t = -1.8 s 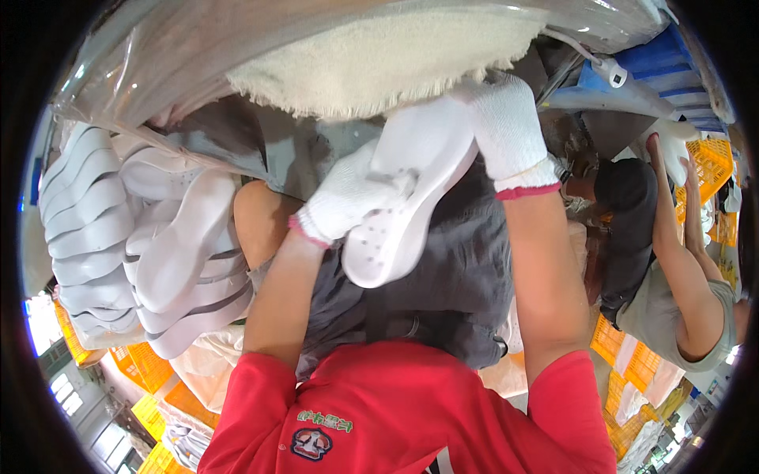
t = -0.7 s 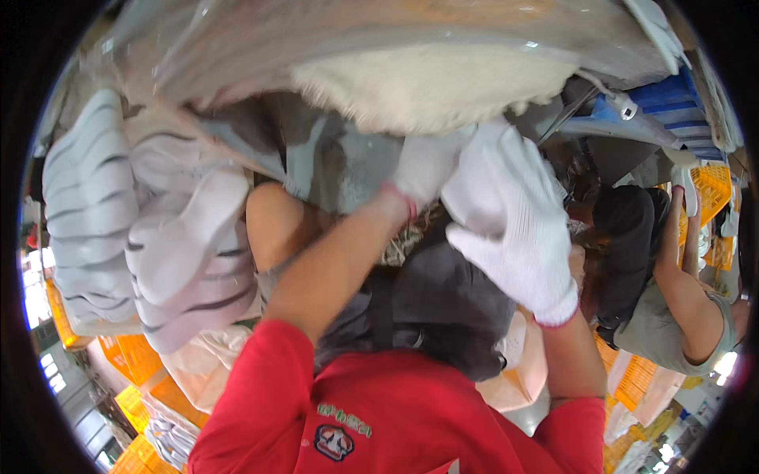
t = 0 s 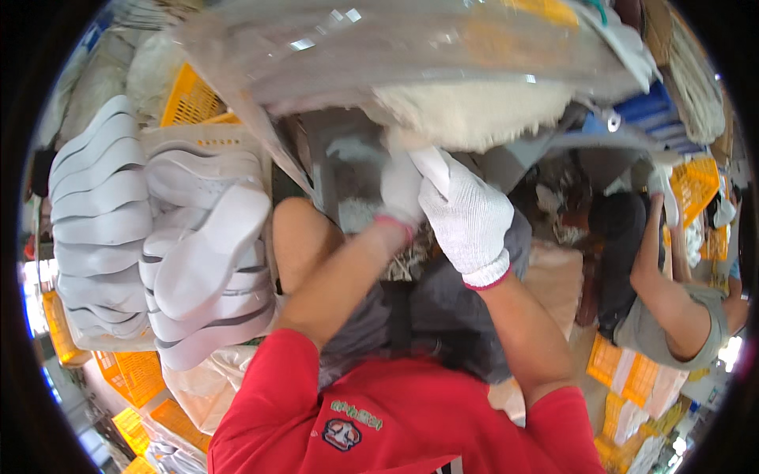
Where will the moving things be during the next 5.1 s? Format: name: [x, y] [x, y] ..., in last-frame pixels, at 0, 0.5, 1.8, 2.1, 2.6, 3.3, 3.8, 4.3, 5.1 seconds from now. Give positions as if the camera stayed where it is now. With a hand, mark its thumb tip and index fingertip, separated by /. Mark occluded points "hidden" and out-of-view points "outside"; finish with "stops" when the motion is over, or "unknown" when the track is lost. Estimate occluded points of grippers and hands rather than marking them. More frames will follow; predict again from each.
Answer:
white perforated shoe sole: [432, 168] [440, 197] [443, 237] [449, 223] [428, 167] [446, 169] [438, 176] [451, 225] [466, 239]
left hand: [445, 159]/[440, 145] [421, 116]/[443, 125] [390, 148]/[429, 145] [388, 161]/[429, 164] [415, 141]/[424, 138] [420, 123]/[438, 126] [415, 137]/[419, 137] [402, 146]/[413, 136] [416, 148]/[438, 140]
right hand: [427, 180]/[429, 159] [416, 213]/[409, 181] [467, 291]/[497, 241] [450, 303]/[493, 243] [417, 208]/[443, 174] [438, 218]/[447, 193] [440, 224]/[441, 208] [472, 271]/[472, 237] [471, 293]/[476, 254]

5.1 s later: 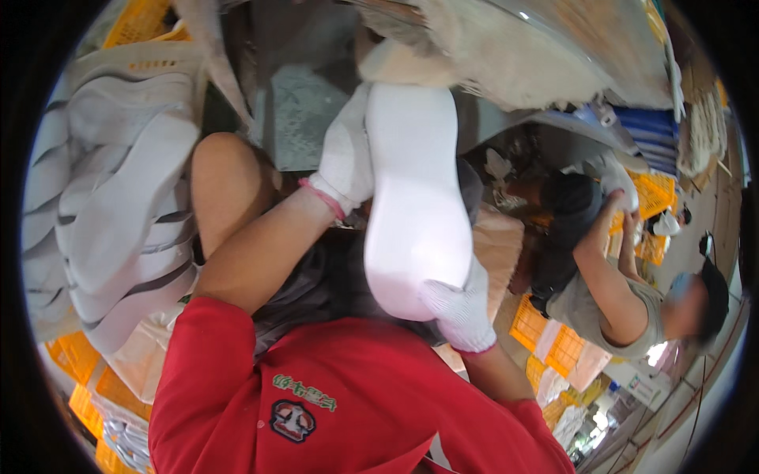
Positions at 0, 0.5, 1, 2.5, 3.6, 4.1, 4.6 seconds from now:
white perforated shoe sole: [416, 199] [463, 197] hidden hidden hidden hidden hidden
white perforated shoe sole: [130, 199] [130, 199] [105, 182] [385, 139] [417, 171] [398, 155] [385, 126]
left hand: [375, 89]/[402, 84] [406, 146]/[415, 125] [122, 226]/[95, 153] [367, 135]/[354, 106] [429, 122]/[418, 117] [369, 105]/[401, 119] [383, 113]/[375, 95]
right hand: [419, 261]/[424, 216] [460, 284]/[457, 264] [438, 259]/[443, 232] [462, 96]/[461, 92] [438, 115]/[461, 83] [417, 212]/[413, 178] [386, 135]/[388, 106]

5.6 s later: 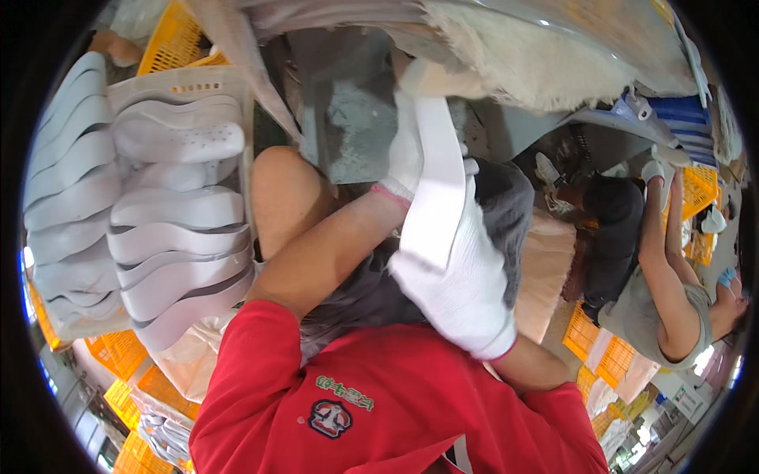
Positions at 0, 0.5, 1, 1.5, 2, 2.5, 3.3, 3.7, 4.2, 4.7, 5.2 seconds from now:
white perforated shoe sole: [436, 178] [429, 114] [441, 120] [439, 157] [471, 204] [439, 160] [563, 257] hidden hidden hidden hidden
white perforated shoe sole: [178, 136] [178, 136] [178, 136] [178, 136] [178, 136] [178, 136] [178, 136] [151, 133] [189, 143] [446, 214] [493, 110]
left hand: [397, 98]/[443, 114] [416, 88]/[429, 90] [394, 90]/[426, 84] [436, 122]/[428, 113] [409, 96]/[441, 95] [401, 97]/[409, 90] [369, 205]/[363, 197] [229, 141]/[220, 128] [211, 126]/[208, 118] [408, 180]/[417, 170] [444, 88]/[440, 95]
right hand: [414, 236]/[448, 173] [411, 161]/[439, 127] [414, 132]/[427, 114] [433, 213]/[446, 171] [480, 249]/[480, 217] [444, 210]/[448, 170] [553, 234]/[553, 221] [514, 243]/[515, 216] [486, 259]/[488, 234] [502, 266]/[507, 234] [539, 136]/[535, 113]

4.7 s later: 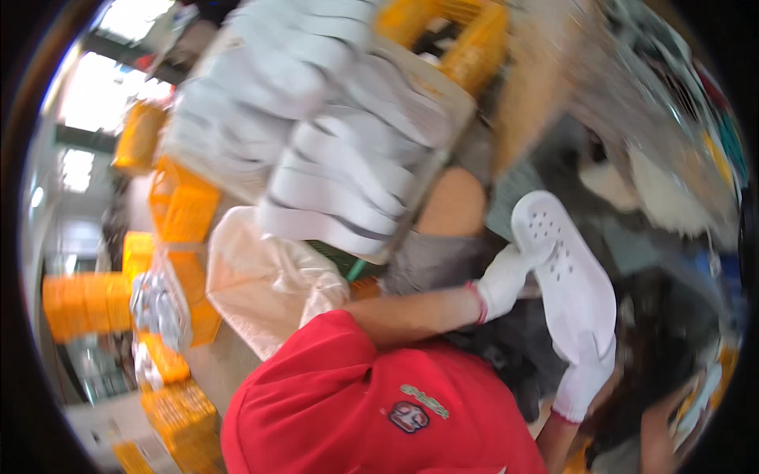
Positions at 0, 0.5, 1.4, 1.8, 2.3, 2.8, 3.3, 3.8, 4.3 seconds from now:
white perforated shoe sole: [567, 275] [616, 225] [644, 261] [579, 232] [596, 252] [588, 216] [576, 244] [583, 222] [580, 216]
left hand: [551, 241]/[556, 241] [594, 196]/[588, 200] [625, 229]/[622, 225] [581, 222]/[566, 213] [591, 196]/[611, 224] [589, 191]/[586, 195] [587, 185]/[597, 201] [574, 186]/[584, 193] [580, 206]/[586, 202]
right hand: [577, 338]/[589, 320] [642, 255]/[646, 239] [635, 271]/[671, 271] [628, 228]/[635, 223] [590, 290]/[597, 259] [588, 222]/[593, 204] [551, 258]/[571, 216] [565, 232]/[588, 225] [565, 215]/[583, 205]

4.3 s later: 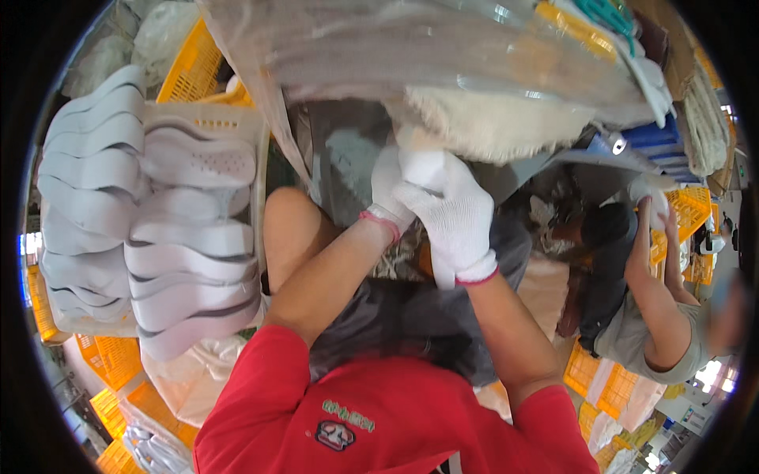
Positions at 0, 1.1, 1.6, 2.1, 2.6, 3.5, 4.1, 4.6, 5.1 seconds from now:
white perforated shoe sole: [427, 172] [458, 218] [460, 202] hidden hidden hidden hidden hidden hidden
white perforated shoe sole: [199, 329] [199, 329] [199, 329] [214, 325] [176, 291] [175, 281] [409, 244] [512, 175] [430, 185]
stack of white shoe soles: [192, 268] [192, 268] [192, 268] [192, 268] [190, 231] [191, 215] [192, 224] stops
left hand: [425, 159]/[431, 149] [435, 142]/[436, 132] [430, 165]/[434, 153] [154, 305]/[131, 319] [161, 282]/[141, 281] [208, 304]/[192, 298] [383, 267]/[392, 245] [479, 146]/[484, 142] [411, 182]/[397, 157]
right hand: [402, 187]/[420, 163] [487, 250]/[471, 228] [471, 258]/[475, 232] [526, 272]/[532, 254] [250, 314]/[222, 274] [221, 286]/[205, 239] [483, 297]/[488, 255] [527, 224]/[546, 196] [496, 149]/[488, 149]

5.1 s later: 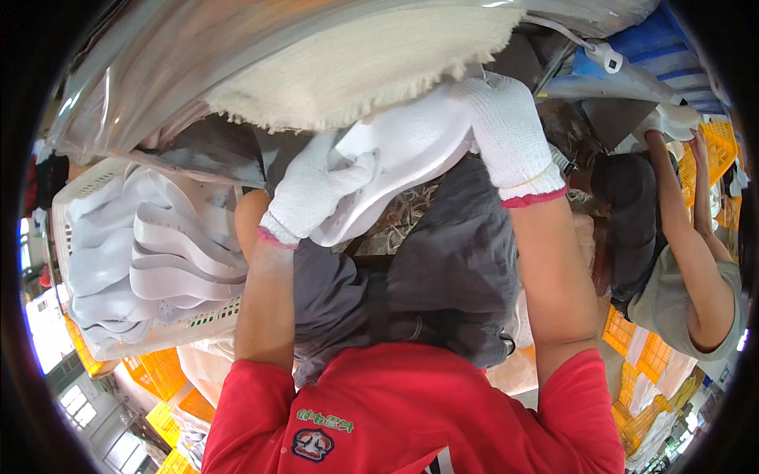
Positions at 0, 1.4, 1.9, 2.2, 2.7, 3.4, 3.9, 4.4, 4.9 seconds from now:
white perforated shoe sole: [397, 154] [473, 165] [392, 152] [412, 141] [399, 124] [410, 188] [388, 135] [421, 192] [412, 191]
left hand: [365, 157]/[354, 132] [447, 133]/[441, 128] [338, 99]/[388, 89] [404, 125]/[391, 107] [424, 133]/[394, 107] [370, 104]/[405, 112] [345, 106]/[376, 112] [398, 136]/[399, 132] [365, 127]/[401, 135]
right hand: [455, 97]/[448, 99] [457, 156]/[457, 103] [392, 194]/[375, 159] [378, 156]/[375, 133] [362, 148]/[373, 118] [365, 259]/[397, 198] [347, 166]/[370, 143] [381, 211]/[381, 174] [400, 277]/[410, 249]

